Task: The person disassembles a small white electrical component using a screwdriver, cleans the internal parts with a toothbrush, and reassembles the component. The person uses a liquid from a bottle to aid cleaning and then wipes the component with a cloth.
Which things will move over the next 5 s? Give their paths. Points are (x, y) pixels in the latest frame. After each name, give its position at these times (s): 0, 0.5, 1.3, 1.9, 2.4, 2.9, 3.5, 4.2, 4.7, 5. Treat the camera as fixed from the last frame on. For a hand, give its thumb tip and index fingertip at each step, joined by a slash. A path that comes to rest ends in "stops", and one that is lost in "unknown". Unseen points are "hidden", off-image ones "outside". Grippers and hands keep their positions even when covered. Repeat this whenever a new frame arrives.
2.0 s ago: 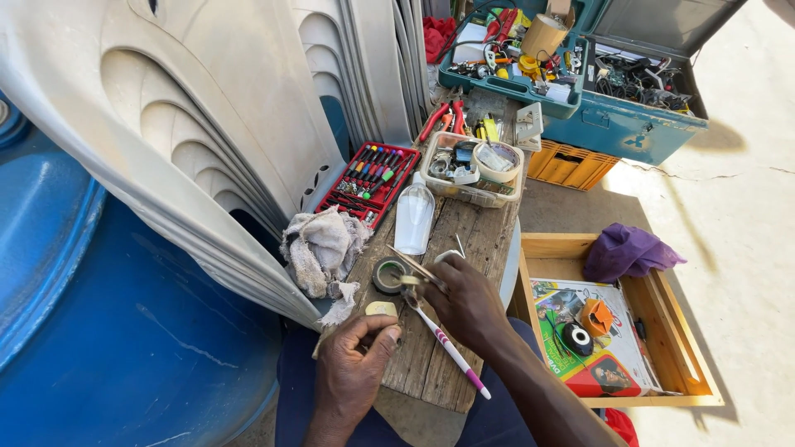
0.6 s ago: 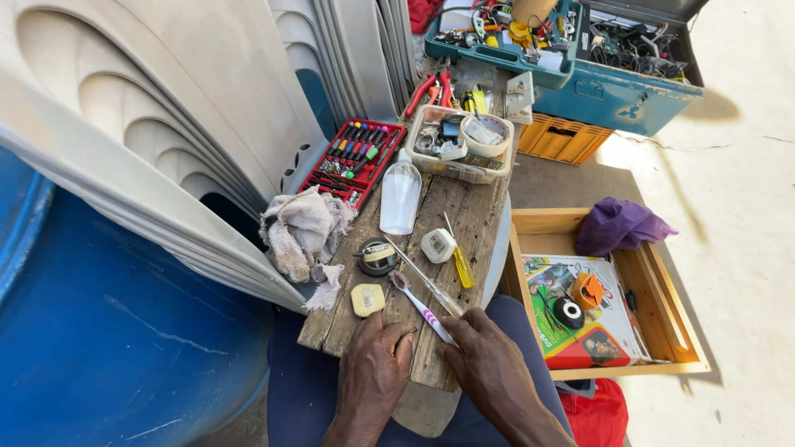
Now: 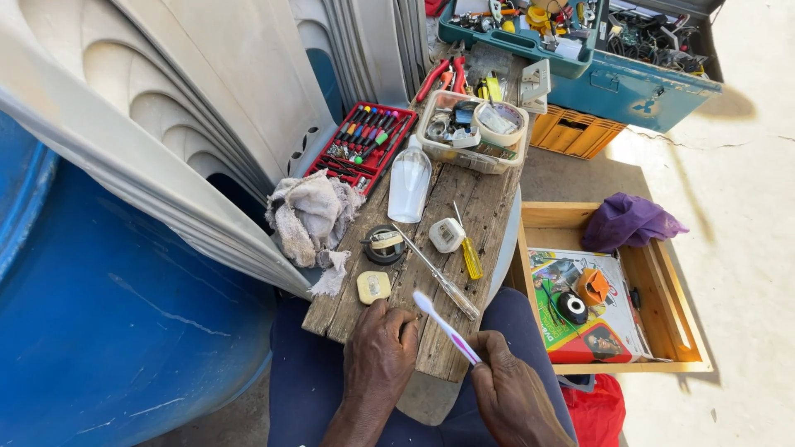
white and purple toothbrush: (455, 338) (438, 337) (436, 332) (505, 220) (395, 161) (427, 159) (533, 350) hidden hidden hidden
clear plastic bottle with white cap: (409, 183) (409, 183) (409, 183) (409, 183) (396, 180) (414, 172) (483, 356) hidden hidden hidden
left hand: (412, 322)/(411, 317) (411, 319)/(408, 327) (409, 319)/(407, 326) (410, 317)/(408, 319) (409, 312)/(407, 312) (407, 312)/(406, 313) (426, 323)/(427, 320) (436, 317)/(430, 306) (467, 324)/(470, 325) (439, 302)/(446, 300)
right hand: (482, 364)/(470, 351) (470, 376)/(451, 341) (465, 364)/(448, 334) (505, 244)/(486, 261) (383, 189)/(422, 207) (401, 201)/(431, 174) (495, 372)/(476, 359) unknown

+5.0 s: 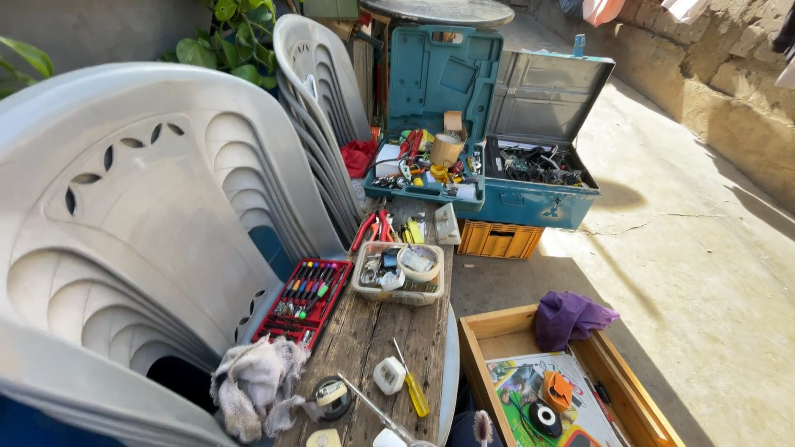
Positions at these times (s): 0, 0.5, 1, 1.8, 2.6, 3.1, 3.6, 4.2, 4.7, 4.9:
white and purple toothbrush: hidden (484, 440) (477, 437) (475, 432) (508, 423) (503, 396) (502, 364) (545, 383) (529, 358) (502, 336)
clear plastic bottle with white cap: hidden outside outside outside outside (466, 399) (465, 360) (514, 393) (491, 364) (470, 318)
left hand: (382, 427)/(389, 423) outside outside outside outside outside outside stops

